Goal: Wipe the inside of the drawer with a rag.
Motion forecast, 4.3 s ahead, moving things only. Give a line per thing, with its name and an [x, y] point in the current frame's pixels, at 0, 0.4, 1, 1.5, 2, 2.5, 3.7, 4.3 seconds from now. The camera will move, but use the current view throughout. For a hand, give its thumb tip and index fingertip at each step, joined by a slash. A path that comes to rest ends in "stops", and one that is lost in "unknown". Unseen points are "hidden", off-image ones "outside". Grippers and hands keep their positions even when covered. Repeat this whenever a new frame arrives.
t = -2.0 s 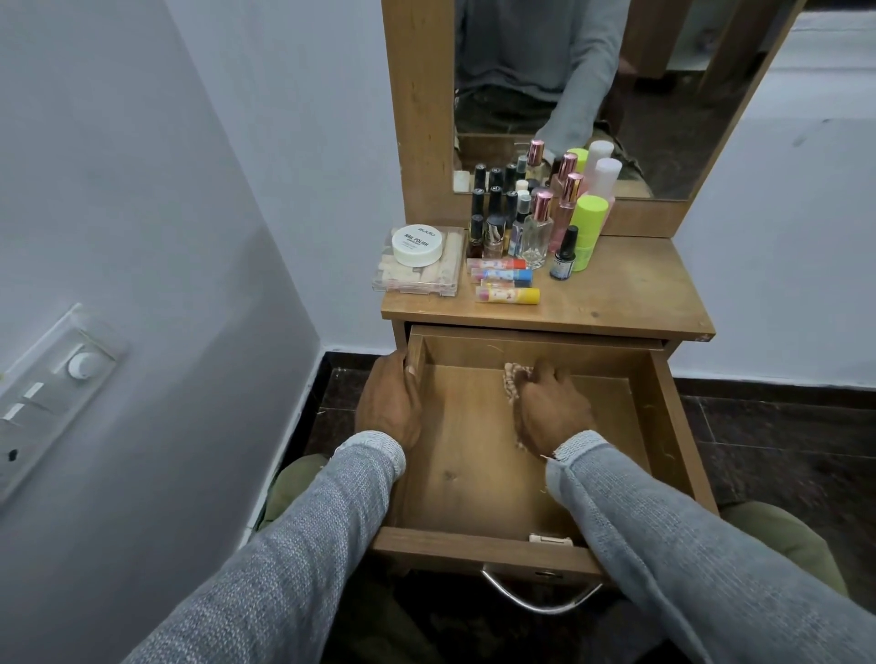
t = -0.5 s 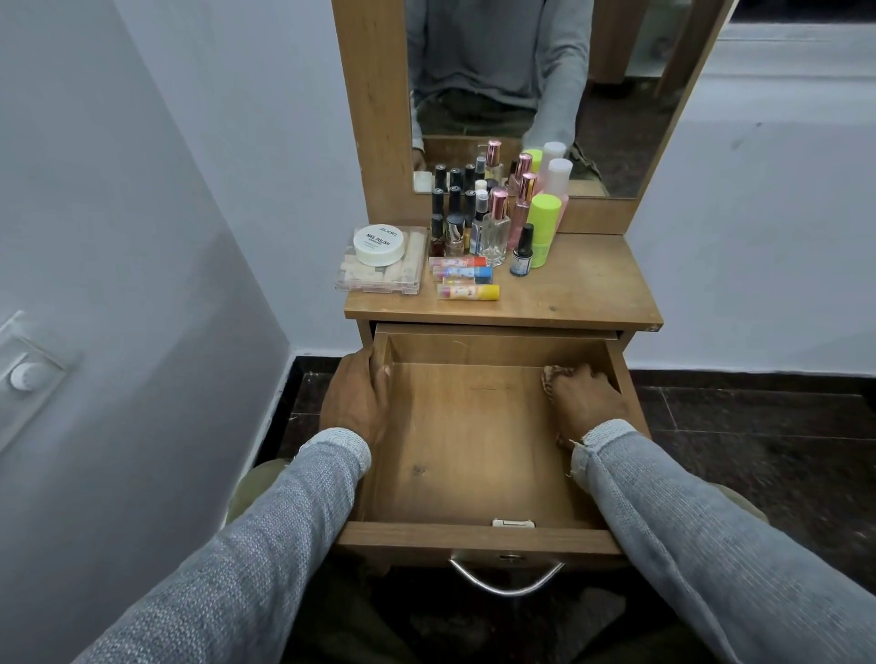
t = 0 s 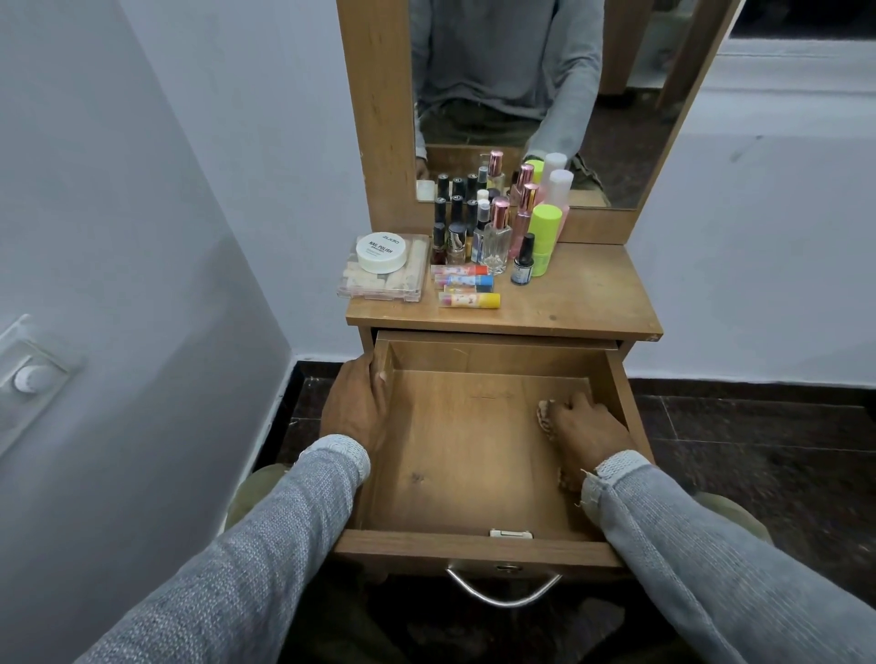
checkered rag: [546, 416] [445, 396] [391, 502] [471, 506] [421, 502] [475, 482] [398, 414] [401, 374]
right hand: [562, 450]/[554, 404] [462, 414]/[450, 388] [400, 506]/[378, 499] [487, 517]/[461, 515] [434, 511]/[414, 503] [494, 487]/[465, 468] [411, 420]/[404, 400] [402, 395]/[404, 375]

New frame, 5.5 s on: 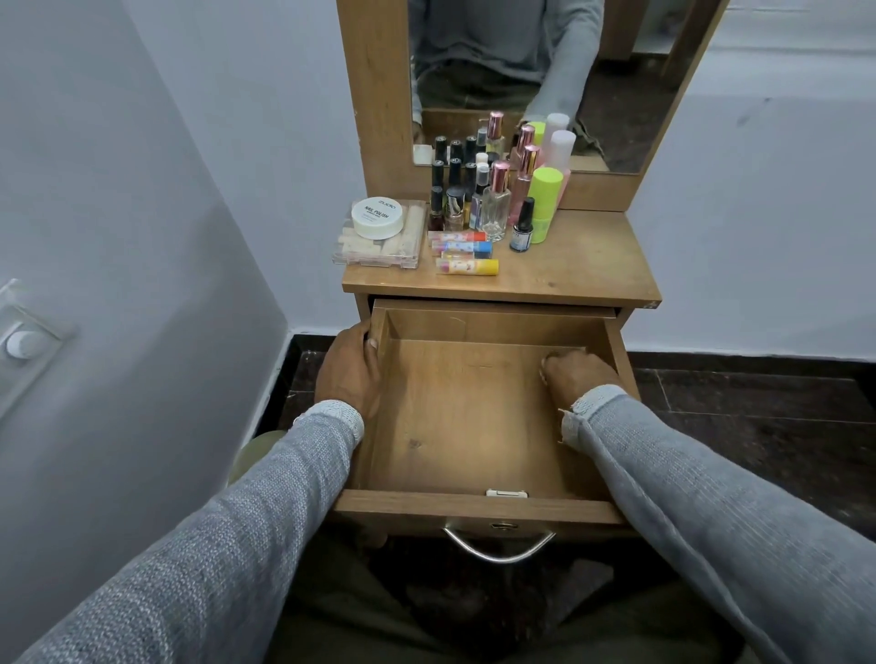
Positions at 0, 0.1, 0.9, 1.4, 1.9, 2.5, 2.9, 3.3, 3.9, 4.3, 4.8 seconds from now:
checkered rag: [545, 371] [549, 400] [390, 467] [463, 426] [408, 386] [412, 459] [385, 470] [391, 385] [391, 399] [396, 350] [436, 320]
left hand: [368, 335]/[378, 332] [368, 335]/[377, 334] [368, 335]/[381, 336] [359, 339]/[370, 325] [359, 339]/[372, 325] [357, 340]/[370, 325] [357, 338]/[369, 324] [358, 339]/[369, 325] [359, 338]/[371, 326] [367, 335]/[376, 326] [388, 339]/[381, 325]
right hand: [562, 384]/[560, 376] [561, 406]/[560, 396] [396, 472]/[377, 468] [454, 405]/[442, 389] [401, 373]/[395, 359] [405, 449]/[385, 434] [394, 454]/[371, 454] [402, 385]/[384, 376] [402, 395]/[388, 384] [402, 366]/[397, 349] [443, 370]/[433, 353]

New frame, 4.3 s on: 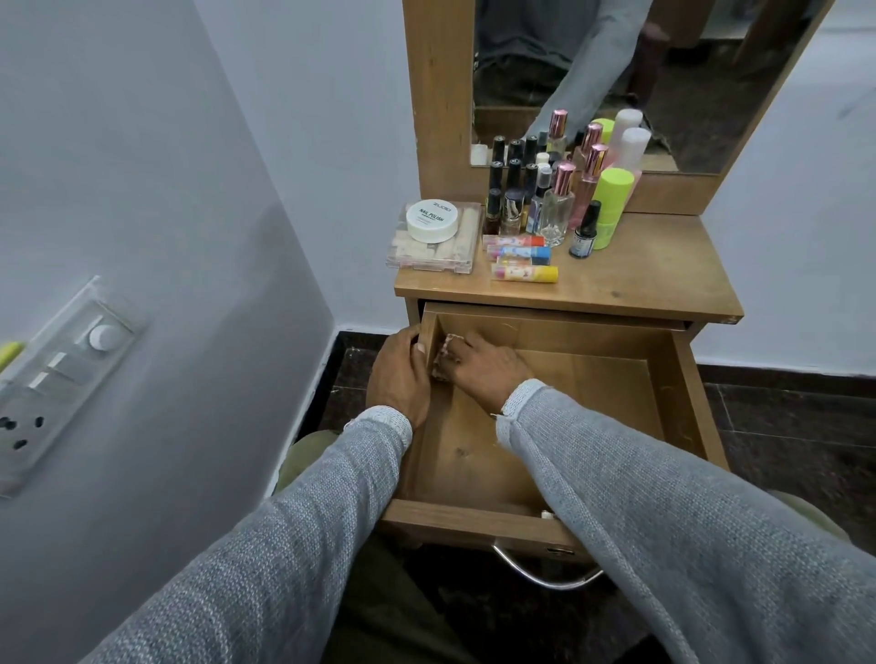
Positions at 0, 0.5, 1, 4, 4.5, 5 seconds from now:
checkered rag: [445, 356] [488, 326] [550, 336] hidden hidden [624, 416]
left hand: [418, 341]/[427, 331] [439, 345]/[432, 330] [434, 355]/[424, 328] stops
right hand: [452, 373]/[446, 354] [492, 379]/[483, 360] [530, 362]/[524, 352] unknown

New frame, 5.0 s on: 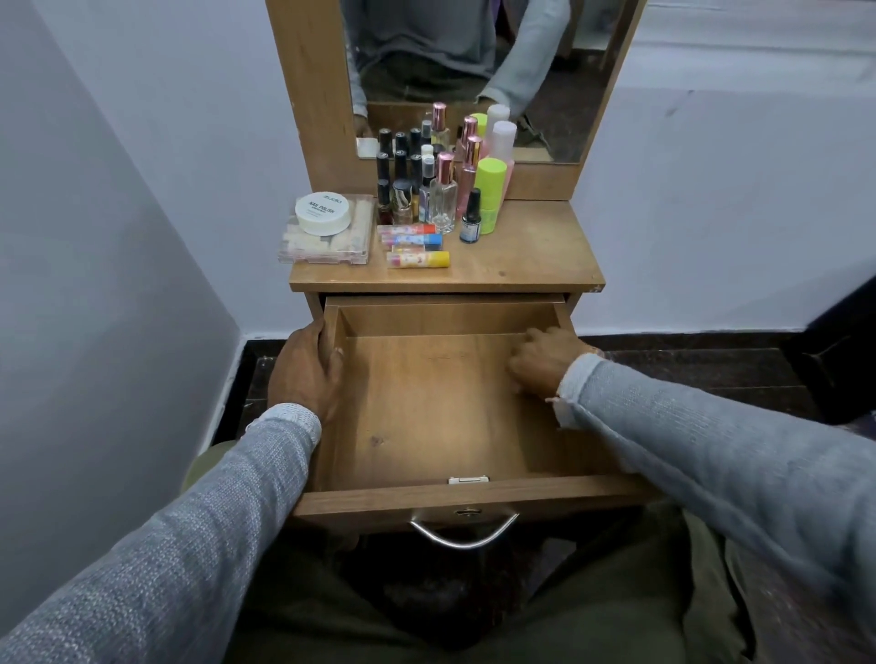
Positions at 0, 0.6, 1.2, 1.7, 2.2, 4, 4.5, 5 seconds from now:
checkered rag: [520, 383] [506, 338] [502, 351] [502, 355] [510, 374] [403, 361] [385, 433] [357, 405]
right hand: [518, 371]/[521, 362] [521, 343]/[521, 335] [522, 361]/[514, 343] [517, 358]/[517, 355] [527, 379]/[522, 369] [420, 369]/[415, 353] [358, 404]/[356, 401] [364, 401]/[361, 393]

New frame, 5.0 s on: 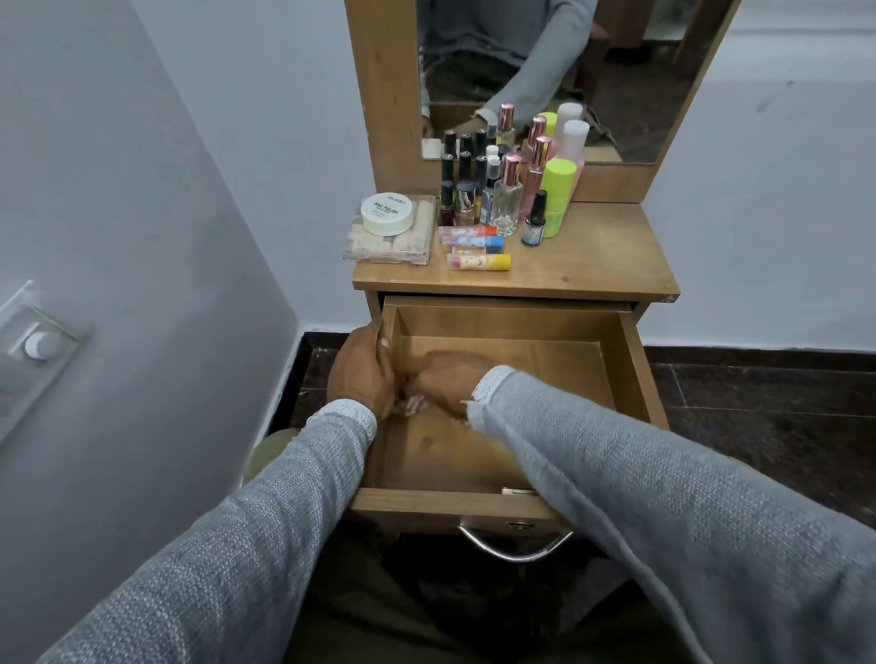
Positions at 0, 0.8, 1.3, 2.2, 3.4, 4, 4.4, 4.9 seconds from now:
checkered rag: [411, 404] [557, 353] [571, 432] [491, 351] [566, 347] [568, 372] [565, 345] [566, 375]
left hand: [381, 338]/[389, 331] [385, 346]/[395, 312] [386, 346]/[394, 315] [391, 344]/[397, 315] [394, 355]/[403, 346] [397, 358]/[406, 345] stops
right hand: [418, 400]/[415, 392] [571, 358]/[573, 349] [587, 420]/[581, 403] [508, 374]/[510, 348] [575, 360]/[581, 352] [584, 384]/[579, 365] [578, 360]/[576, 348] [578, 390]/[573, 370]

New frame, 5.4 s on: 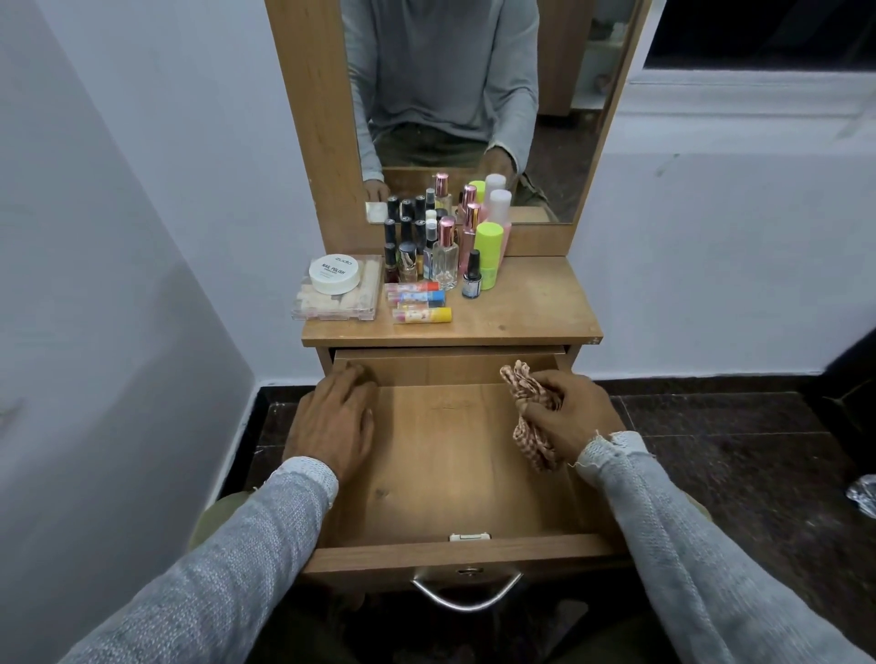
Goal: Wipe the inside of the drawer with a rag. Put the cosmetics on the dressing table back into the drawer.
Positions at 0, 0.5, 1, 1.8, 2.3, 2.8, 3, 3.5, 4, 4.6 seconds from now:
checkered rag: [530, 411] [550, 271] [531, 284] [537, 272] [537, 275] [534, 276] hidden hidden hidden hidden
green nail polish bottle: [390, 233] [390, 233] [390, 233] [390, 233] [390, 233] [390, 233] [390, 233] [390, 233] [381, 222] [368, 207]
yellow nail polish bottle: [420, 233] [420, 233] [420, 233] [420, 233] [420, 233] [420, 233] [420, 233] [420, 233] [418, 224] [415, 213]
left hand: [362, 411]/[371, 392] [365, 414]/[372, 391] [367, 415]/[372, 393] [368, 412]/[374, 386] [363, 421]/[369, 395] [375, 413]/[380, 391] [375, 349]/[379, 332] [373, 215]/[374, 215] [395, 220]/[393, 221] [365, 166]/[361, 167]
right hand: [522, 400]/[520, 380] [558, 269]/[561, 265] [508, 305]/[538, 272] [507, 297]/[535, 269] [514, 306]/[541, 271] [513, 302]/[531, 267] [487, 267]/[489, 254] [429, 196]/[432, 191] [419, 219]/[423, 212] [424, 172]/[422, 178]

